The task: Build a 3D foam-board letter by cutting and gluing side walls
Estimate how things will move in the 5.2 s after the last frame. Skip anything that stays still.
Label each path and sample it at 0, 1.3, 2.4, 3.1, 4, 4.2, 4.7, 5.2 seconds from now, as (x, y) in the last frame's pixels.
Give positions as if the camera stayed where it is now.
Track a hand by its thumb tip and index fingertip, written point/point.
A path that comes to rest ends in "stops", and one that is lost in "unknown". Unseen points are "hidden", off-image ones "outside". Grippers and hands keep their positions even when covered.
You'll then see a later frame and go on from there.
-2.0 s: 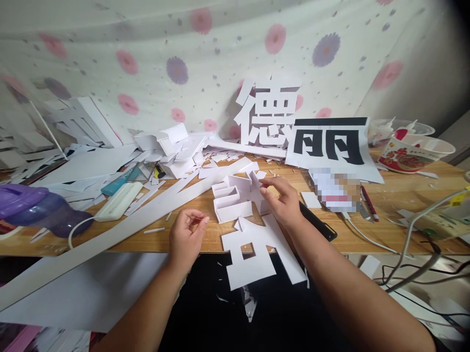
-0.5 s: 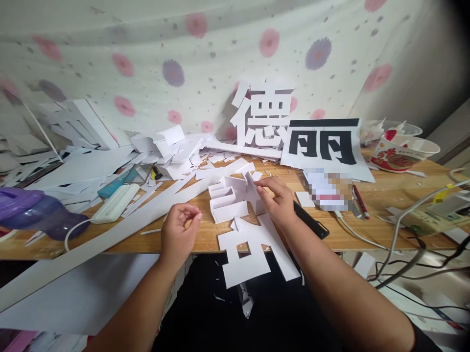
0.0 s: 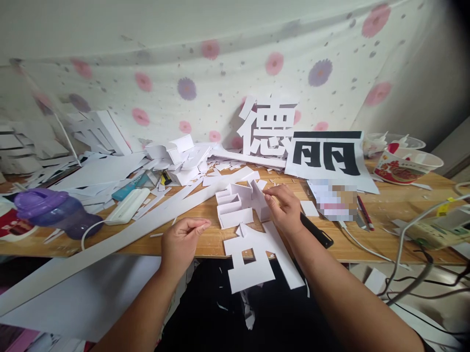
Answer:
left hand: (207, 223)/(206, 225) (213, 223)/(219, 221) (203, 219)/(194, 227) (204, 219)/(192, 229) (143, 278)/(155, 266) (141, 257)/(136, 275) (165, 239)/(169, 236) (217, 221)/(216, 207)
right hand: (267, 196)/(262, 196) (236, 221)/(221, 219) (296, 249)/(286, 237) (295, 248)/(284, 239) (285, 247)/(284, 238) (283, 247)/(281, 238) (286, 243)/(281, 236) (288, 245)/(281, 238)

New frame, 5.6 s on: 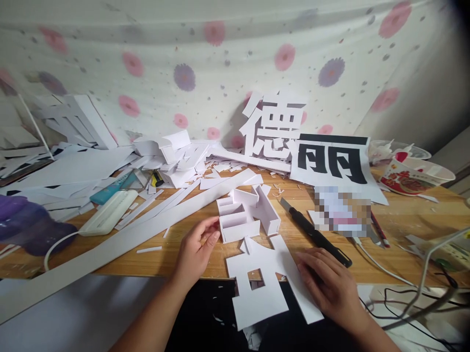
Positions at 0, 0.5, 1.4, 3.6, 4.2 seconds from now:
white foam-board character with partial side walls: (256, 244) (256, 245) (255, 245) (239, 242) (242, 238)
left hand: (217, 231)/(219, 218) (212, 238)/(224, 229) (213, 232)/(209, 225) (242, 310)/(252, 323) (214, 296)/(214, 314)
right hand: (303, 267)/(295, 258) (303, 268)/(295, 260) (304, 268)/(297, 261) (329, 257)/(318, 230) (291, 263)/(285, 248)

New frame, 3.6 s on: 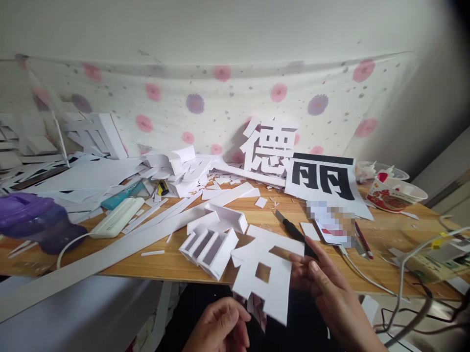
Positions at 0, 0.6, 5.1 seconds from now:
white foam-board character with partial side walls: (236, 249) (239, 245) (233, 237)
left hand: (237, 308)/(246, 324) (212, 296)/(211, 315) unknown
right hand: (314, 261)/(307, 239) (283, 268)/(278, 254) (302, 252)/(301, 242)

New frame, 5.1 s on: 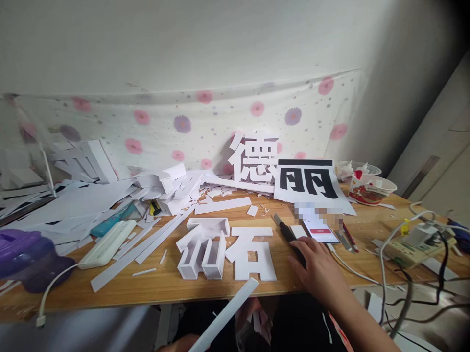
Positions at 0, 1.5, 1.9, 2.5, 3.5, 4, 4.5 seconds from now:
black utility knife: (292, 242) (293, 287) (293, 292) (275, 289) (282, 322) (286, 310) (282, 304)
long white foam-board strip: hidden (251, 330) (252, 327) (242, 328) (222, 321) (236, 323) (229, 311)
right hand: (293, 255)/(291, 245) (278, 302)/(277, 270) (275, 305)/(273, 277) (261, 306)/(258, 293) (272, 326)/(263, 322) (271, 316)/(268, 303) (268, 308)/(262, 296)

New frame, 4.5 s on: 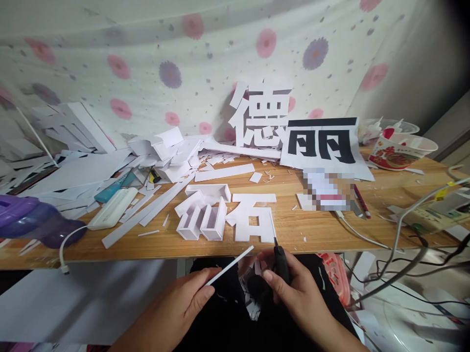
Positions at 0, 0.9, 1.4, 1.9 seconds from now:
black utility knife: (280, 265) (295, 271) (342, 290) (405, 316)
long white foam-board strip: (226, 269) (252, 286) (257, 299) (222, 341)
left hand: (215, 285)/(227, 271) (237, 304)/(245, 283) outside/(184, 333) (184, 344)/outside
right hand: (264, 269)/(259, 257) (272, 278)/(271, 265) unknown

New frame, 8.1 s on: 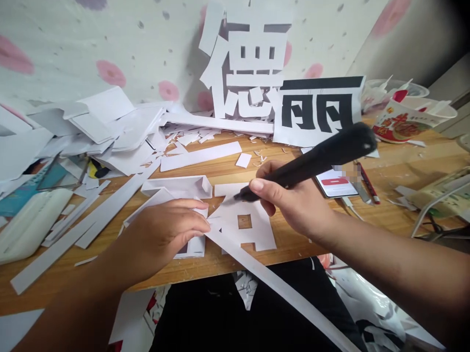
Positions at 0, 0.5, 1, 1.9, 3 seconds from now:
black utility knife: (301, 168) (271, 186) (260, 188) (291, 190) hidden
long white foam-board strip: (283, 289) (282, 288) (280, 289) (283, 300) hidden
right hand: (248, 182)/(261, 194) (242, 217)/(248, 210) (235, 219)/(241, 213) (247, 224)/(257, 215) unknown

